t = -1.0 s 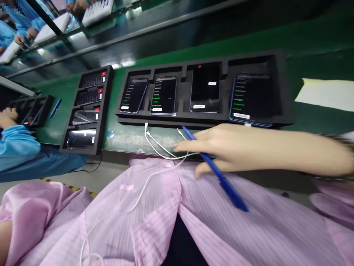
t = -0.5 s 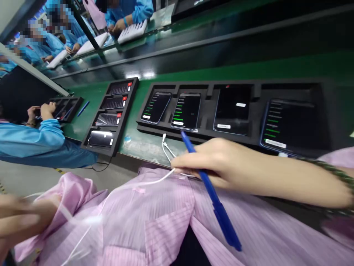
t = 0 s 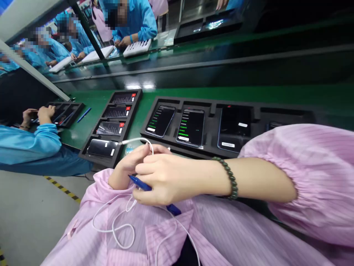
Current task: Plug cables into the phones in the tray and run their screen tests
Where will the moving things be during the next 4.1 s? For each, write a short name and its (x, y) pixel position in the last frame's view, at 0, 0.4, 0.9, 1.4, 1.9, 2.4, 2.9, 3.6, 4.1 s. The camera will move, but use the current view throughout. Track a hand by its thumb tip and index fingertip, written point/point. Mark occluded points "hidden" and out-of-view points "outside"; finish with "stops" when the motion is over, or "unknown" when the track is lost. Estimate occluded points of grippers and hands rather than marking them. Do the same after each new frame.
blue pen: (148, 189) (171, 169) (213, 152) (207, 127) (182, 116) (181, 119) (175, 124) (176, 113) (175, 110)
white earphone cable: (131, 206) (141, 182) (149, 175) (149, 167) (150, 170) (152, 174) (153, 174) (154, 171) (155, 170)
left hand: (151, 143)/(161, 157) (125, 118)/(135, 137) (154, 121)/(154, 135) (135, 114)/(140, 130) (146, 136)/(144, 150) (148, 139)/(150, 148) (148, 139)/(148, 150) (148, 134)/(148, 147) (148, 136)/(147, 146)
right hand: (139, 189)/(145, 190) (155, 165)/(152, 161) (194, 141)/(192, 138) (189, 120)/(195, 122) (166, 112)/(173, 113) (165, 116)/(172, 118) (161, 120)/(166, 119) (163, 111)/(173, 107) (163, 109)/(173, 106)

